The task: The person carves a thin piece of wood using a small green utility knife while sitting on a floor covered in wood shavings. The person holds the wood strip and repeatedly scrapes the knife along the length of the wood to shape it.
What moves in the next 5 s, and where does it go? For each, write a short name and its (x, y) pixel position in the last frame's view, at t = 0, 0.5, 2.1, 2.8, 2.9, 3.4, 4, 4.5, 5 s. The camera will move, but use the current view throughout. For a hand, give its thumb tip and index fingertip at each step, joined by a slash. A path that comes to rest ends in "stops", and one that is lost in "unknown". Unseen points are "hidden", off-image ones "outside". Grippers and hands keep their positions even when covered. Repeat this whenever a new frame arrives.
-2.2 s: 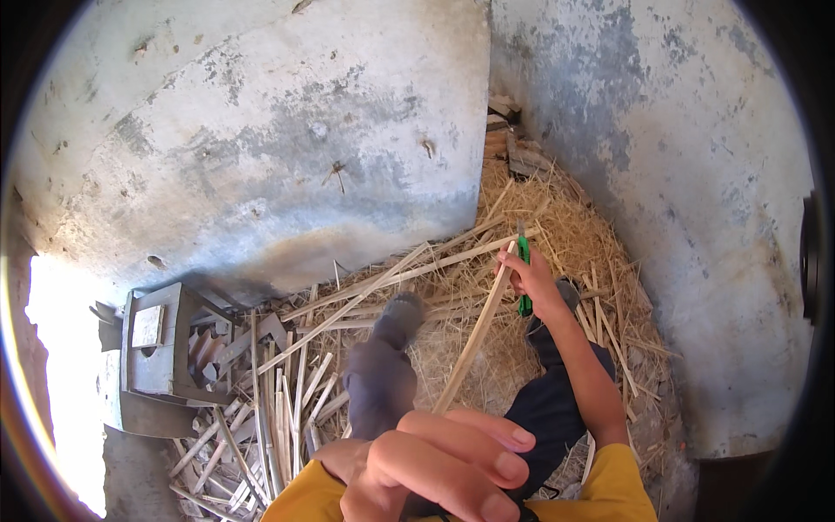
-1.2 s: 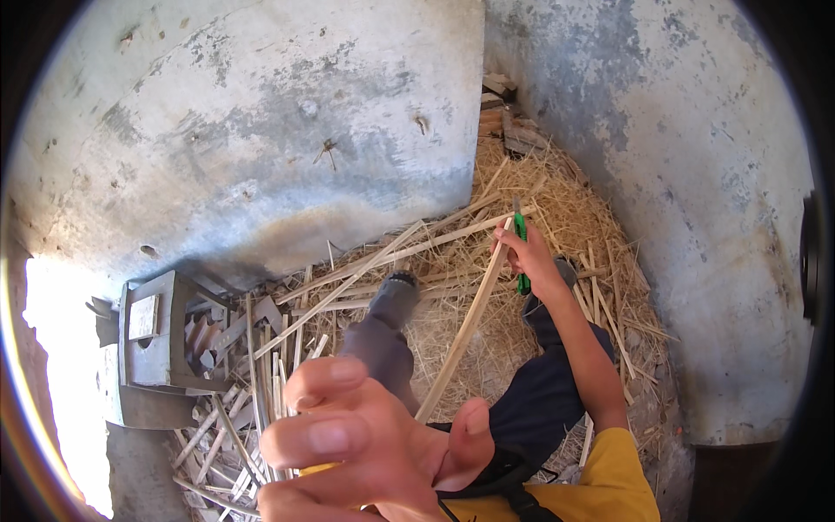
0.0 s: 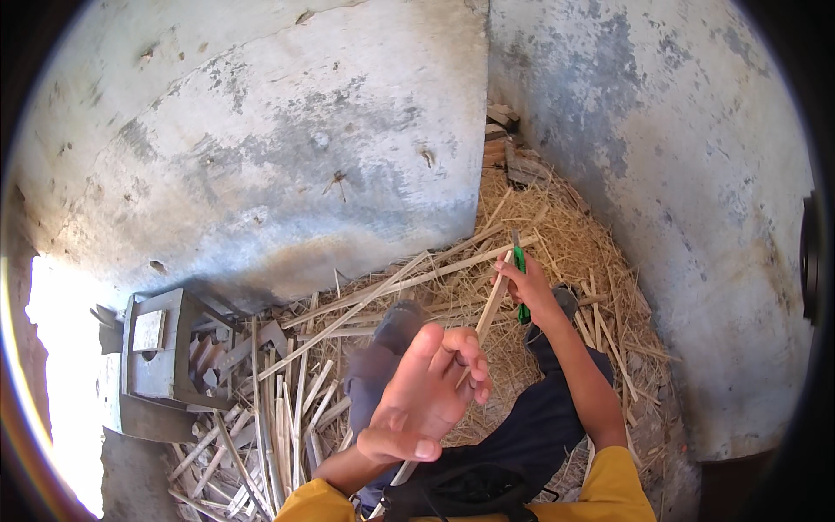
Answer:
left hand: (428, 468)/(435, 320) (402, 440)/(420, 343) outside/(407, 503) outside/(302, 501) outside/(323, 520) (277, 505)/outside (260, 508)/outside (277, 494)/(401, 507) (336, 334)/(449, 298)

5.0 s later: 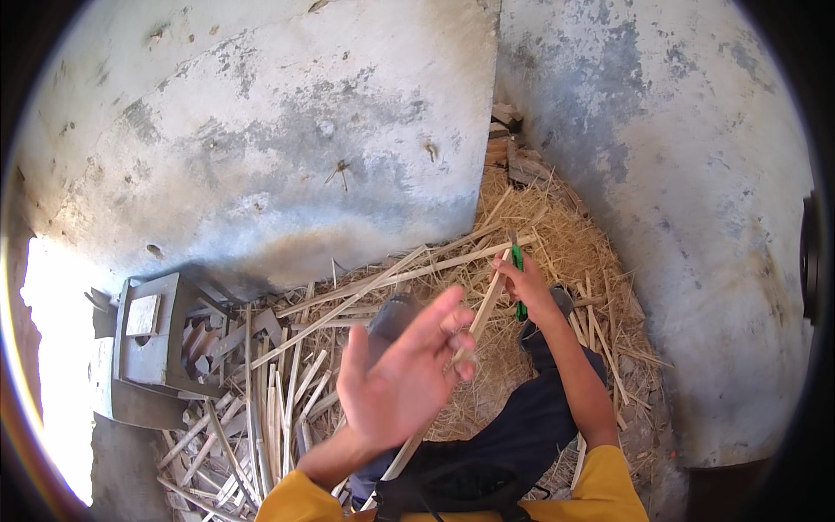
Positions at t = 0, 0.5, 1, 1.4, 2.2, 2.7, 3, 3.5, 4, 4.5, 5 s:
green utility knife: (518, 274) (519, 273) (519, 262) (520, 265) (531, 257) (536, 288) (531, 310) (518, 313) (522, 300) (494, 182) (416, 132)
long flat pale wood strip: (457, 361) (451, 375) (468, 352) (471, 348) (452, 365) (439, 365) (439, 366) (438, 368) (432, 366) (389, 359) (385, 351)
left hand: (338, 320)/(451, 289) (266, 337)/(445, 262) (332, 317)/(569, 267) (347, 339)/(564, 261) (522, 339)/(437, 234) (523, 351)/(440, 239) (522, 353)/(442, 239) (518, 350)/(446, 239) (509, 347)/(436, 237) (426, 313)/(377, 250) (414, 306)/(366, 251)
right hand: (496, 262)/(497, 262) (495, 260)/(496, 261) (499, 263)/(500, 262) (500, 265)/(497, 257) (508, 248)/(505, 240) (532, 294)/(524, 279) (519, 326)/(512, 310) (490, 338)/(485, 332) (495, 310)/(489, 310) (476, 168)/(470, 160) (402, 133)/(407, 89)

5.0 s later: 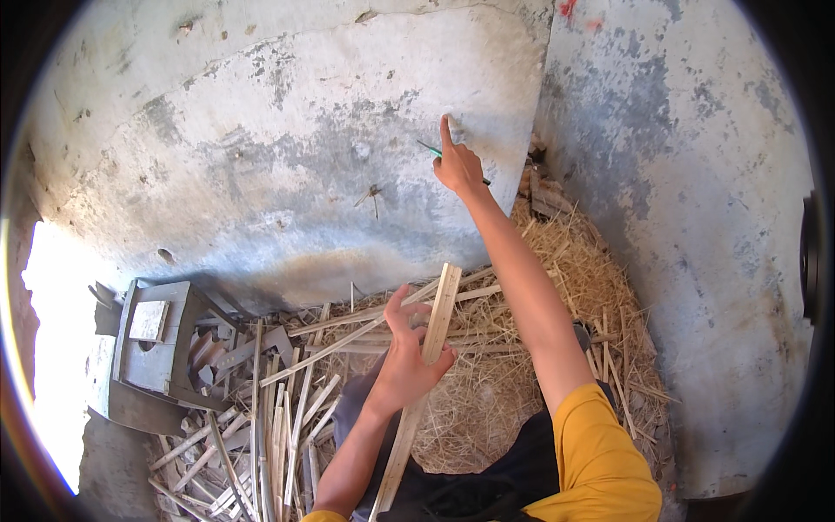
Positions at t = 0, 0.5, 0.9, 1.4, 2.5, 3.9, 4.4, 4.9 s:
green utility knife: (453, 162) (455, 162) (505, 247) (556, 292) (505, 348) (555, 299) (497, 353) (493, 357)
long flat pale wood strip: (417, 391) (416, 391) (423, 400) (458, 415) (460, 369) (442, 376) stops
left hand: (450, 348)/(404, 289) (450, 350)/(403, 290) (454, 350)/(411, 291) (454, 445)/(449, 411) (480, 382)/(467, 364) (450, 399)/(434, 394) (458, 384)/(447, 383) (463, 387)/(434, 381)
right hand: (438, 162)/(446, 116) (443, 166)/(444, 133) (473, 239)/(471, 232) (524, 293)/(525, 277) (494, 356)/(503, 349) (546, 303)/(552, 299) (486, 364)/(498, 355) (484, 366)/(493, 360)

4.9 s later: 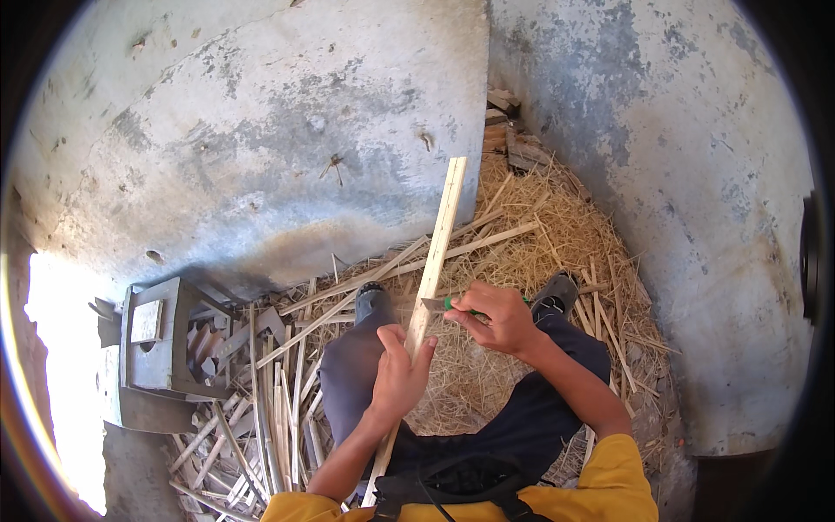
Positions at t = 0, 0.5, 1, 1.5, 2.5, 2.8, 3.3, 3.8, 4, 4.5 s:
green utility knife: (457, 307) (467, 299) (467, 295) (496, 252) (465, 311) (462, 316) (458, 315) (456, 315) (505, 253) (501, 262)
long flat pale wood strip: (417, 330) (415, 333) (410, 339) (416, 360) (417, 340) (418, 337) (417, 338) (415, 341) (425, 357) (419, 350)
left hand: (433, 341)/(404, 337) (430, 344)/(395, 338) (427, 353)/(392, 348) (423, 383)/(393, 374) (434, 352)/(397, 346) (435, 348)/(404, 343) (431, 345)/(411, 348) (428, 351)/(407, 353) (434, 378)/(415, 371) (434, 367)/(407, 367)
right hand: (448, 317)/(458, 310) (451, 311)/(462, 306) (451, 306)/(462, 299) (482, 246)/(491, 247) (451, 323)/(463, 302) (446, 331)/(460, 310) (443, 328)/(456, 310) (443, 321)/(455, 307) (484, 257)/(493, 257) (489, 269)/(492, 258)

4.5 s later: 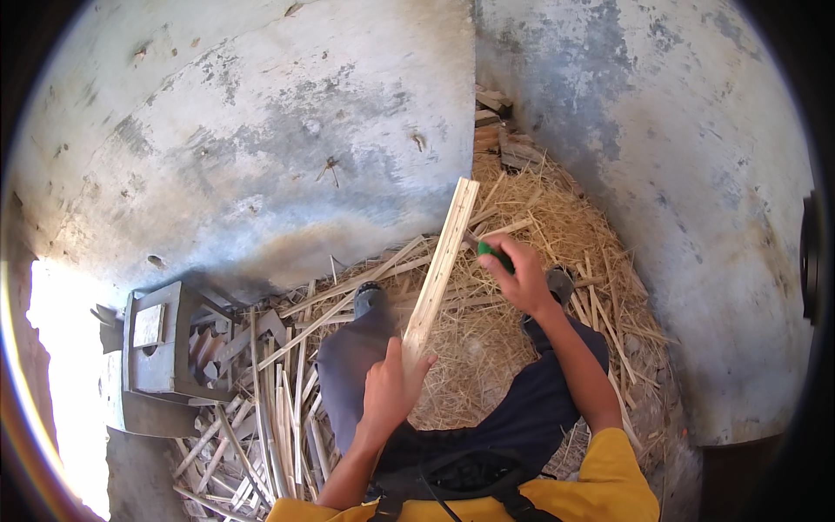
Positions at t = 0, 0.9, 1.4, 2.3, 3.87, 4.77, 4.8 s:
green utility knife: (492, 253) (444, 314) (467, 273) (456, 304) (471, 255) (503, 252) (506, 250)
long flat pale wood strip: (415, 342) (406, 330) (408, 341) (404, 343) (408, 363) (429, 350) (430, 350)
left hand: (430, 358)/(404, 358) (425, 340)/(405, 345) (424, 358)/(401, 361) (401, 350)/(408, 378) (413, 393)/(409, 400) (418, 386)/(419, 382) (419, 391)/(418, 385)
right hand: (480, 260)/(483, 250) (436, 327)/(439, 308) (456, 278)/(461, 266) (444, 312)/(446, 301) (456, 258)/(459, 252) (477, 241)/(478, 244) (479, 240)/(479, 243)

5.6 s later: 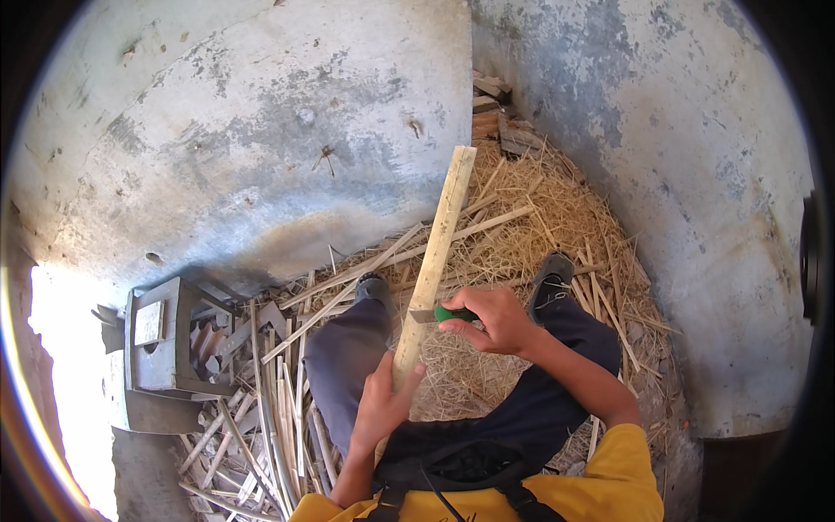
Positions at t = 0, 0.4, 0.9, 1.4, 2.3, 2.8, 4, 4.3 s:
green utility knife: (450, 315) (448, 309) (440, 309) (464, 260) (510, 217) (465, 283) (463, 271) (530, 199)
long flat pale wood strip: (414, 331) (411, 326) (403, 330) (400, 339) (401, 350) (398, 331) (403, 332) (417, 357)
left hand: (423, 368)/(408, 368) (417, 360)/(399, 360) (415, 366)/(394, 355) (406, 382)/(383, 372) (394, 394)/(395, 407) (403, 368)/(393, 374) (413, 378)/(388, 381) (412, 398)/(396, 402)
right hand: (442, 328)/(451, 309) (438, 324)/(450, 306) (432, 320)/(440, 305) (451, 264)/(462, 255) (498, 216)/(508, 214) (452, 292)/(462, 277) (458, 268)/(464, 261) (516, 200)/(518, 206)

